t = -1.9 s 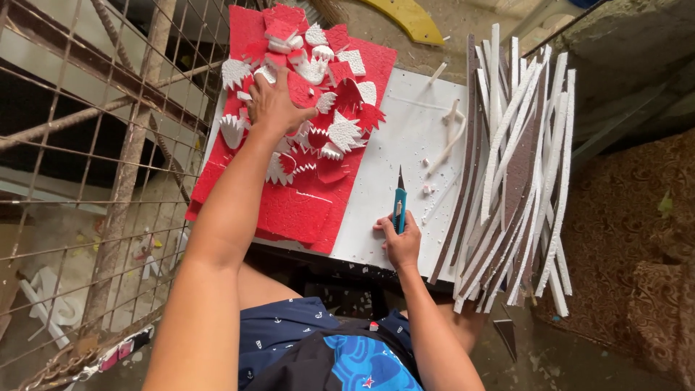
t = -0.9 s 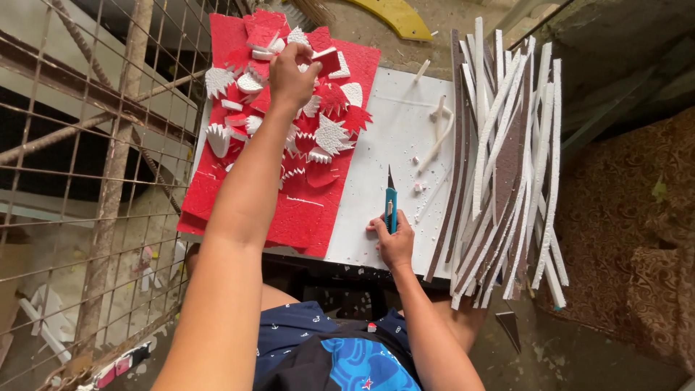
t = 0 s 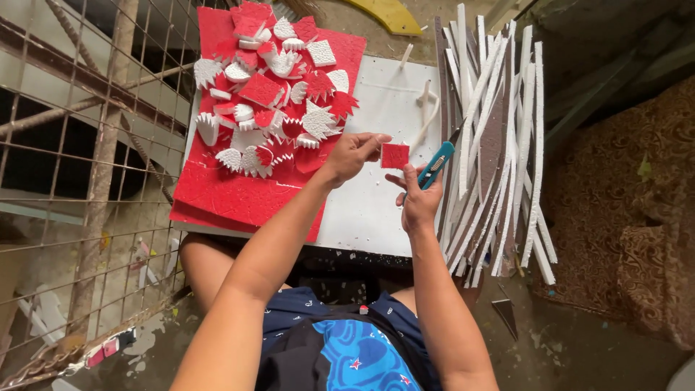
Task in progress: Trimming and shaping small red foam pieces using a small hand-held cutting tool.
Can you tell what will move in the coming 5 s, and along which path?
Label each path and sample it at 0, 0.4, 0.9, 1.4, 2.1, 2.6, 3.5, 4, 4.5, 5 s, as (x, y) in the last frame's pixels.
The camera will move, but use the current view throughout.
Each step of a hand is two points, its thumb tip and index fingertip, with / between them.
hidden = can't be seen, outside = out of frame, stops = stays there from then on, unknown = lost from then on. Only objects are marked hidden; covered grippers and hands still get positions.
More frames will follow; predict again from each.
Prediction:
blue utility knife: (437, 164) (428, 164) (412, 200) (431, 234) (431, 232) (428, 177) (391, 198) stops
small red foam square: (395, 155) (388, 154) (385, 156) (392, 214) (367, 302) (383, 180) (376, 165) (375, 166) stops
left hand: (382, 138)/(390, 139) (367, 142)/(382, 141) (373, 149)/(381, 153) (392, 201)/(395, 199) (363, 290)/(367, 290) (365, 188)/(372, 176) (367, 170)/(368, 160) (369, 169)/(370, 156) (372, 170)/(371, 161) (372, 166)/(367, 156)
right hand: (411, 164)/(416, 167) (405, 164)/(409, 169) (397, 202)/(397, 204) (418, 233)/(414, 238) (414, 235)/(412, 237) (398, 180)/(409, 182) (392, 203)/(400, 183) (395, 199)/(399, 183) stops

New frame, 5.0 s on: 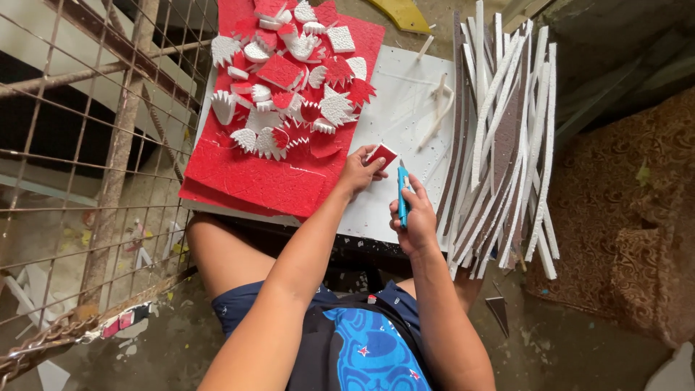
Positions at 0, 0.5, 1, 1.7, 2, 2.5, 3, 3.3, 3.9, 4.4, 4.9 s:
blue utility knife: (403, 192) (406, 191) (404, 190) (417, 194) (413, 190) (408, 184) (407, 183) (406, 182) (405, 176) stops
left hand: (383, 159)/(378, 149) (386, 159)/(383, 154) (387, 159)/(384, 152) (389, 167)/(387, 159) stops
right hand: (408, 189)/(413, 175) (411, 187)/(416, 173) (409, 186)/(416, 172) (413, 209)/(420, 186) (411, 207)/(420, 179) (410, 203)/(412, 175) (411, 202)/(409, 176) (411, 202)/(409, 176) (413, 197)/(408, 173) (414, 196)/(408, 173) (410, 192)/(406, 170)

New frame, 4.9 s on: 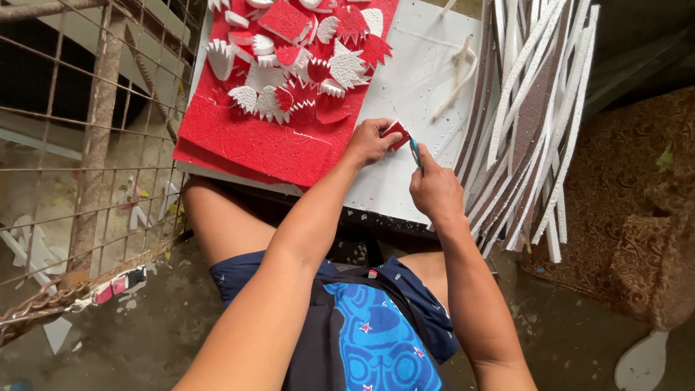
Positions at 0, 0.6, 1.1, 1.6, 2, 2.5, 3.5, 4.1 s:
right hand: (421, 171)/(418, 147) (420, 171)/(419, 147) (418, 169)/(417, 146) (417, 171)/(416, 148) (413, 174)/(416, 151) (412, 176)/(413, 151) (406, 177)/(410, 151) (403, 176)/(408, 150)

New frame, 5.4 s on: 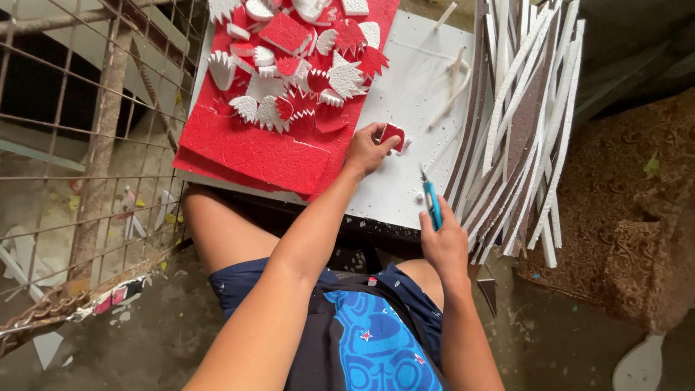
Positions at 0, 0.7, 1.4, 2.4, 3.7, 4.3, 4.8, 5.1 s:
blue utility knife: (432, 202) (435, 152) (461, 139) (433, 156) (411, 181) (408, 181) stops
small red foam square: (393, 137) (399, 136) (423, 155) (396, 139) (391, 146) stops
left hand: (398, 141)/(393, 130) (400, 138)/(392, 126) (391, 158)/(390, 151) (391, 137)/(388, 131) (391, 145)/(395, 139) stops
right hand: (423, 214)/(435, 197) (420, 159)/(431, 153) (433, 153)/(450, 142) (426, 171)/(426, 163) (409, 197)/(416, 171) (408, 198)/(412, 170) stops

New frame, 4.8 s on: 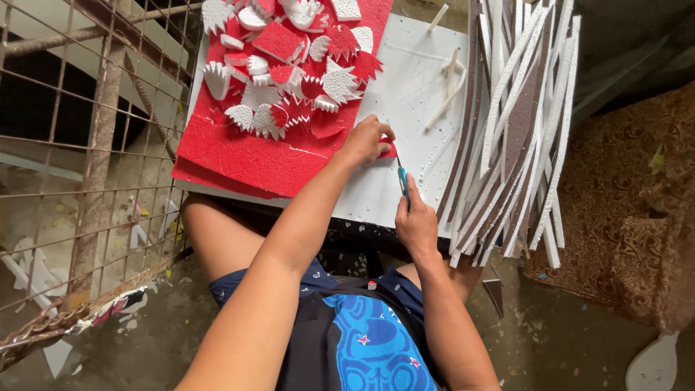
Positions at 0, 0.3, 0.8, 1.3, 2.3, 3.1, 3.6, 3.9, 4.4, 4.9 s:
blue utility knife: (403, 180) (402, 180) (412, 225) (430, 209) (412, 170) (419, 145) (421, 163) (401, 184) stops
right hand: (404, 201)/(407, 173) (403, 201)/(405, 174) (411, 238)/(415, 214) (427, 216)/(424, 202) (411, 185)/(415, 169) (403, 155)/(423, 142) (417, 175)/(425, 157) (398, 197)/(404, 175) (396, 193)/(400, 171) (395, 193)/(399, 171)

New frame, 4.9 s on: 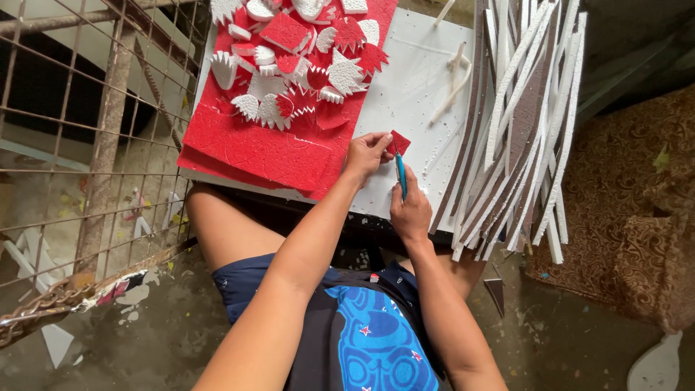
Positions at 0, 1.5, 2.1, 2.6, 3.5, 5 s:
blue utility knife: (401, 174) (398, 161) (400, 156) (399, 150) (395, 146) (402, 160)
right hand: (399, 186)/(403, 164) (401, 191)/(402, 156) (404, 185)/(404, 153) (404, 178)/(403, 149) (402, 173)/(399, 146) (403, 178)/(407, 153)

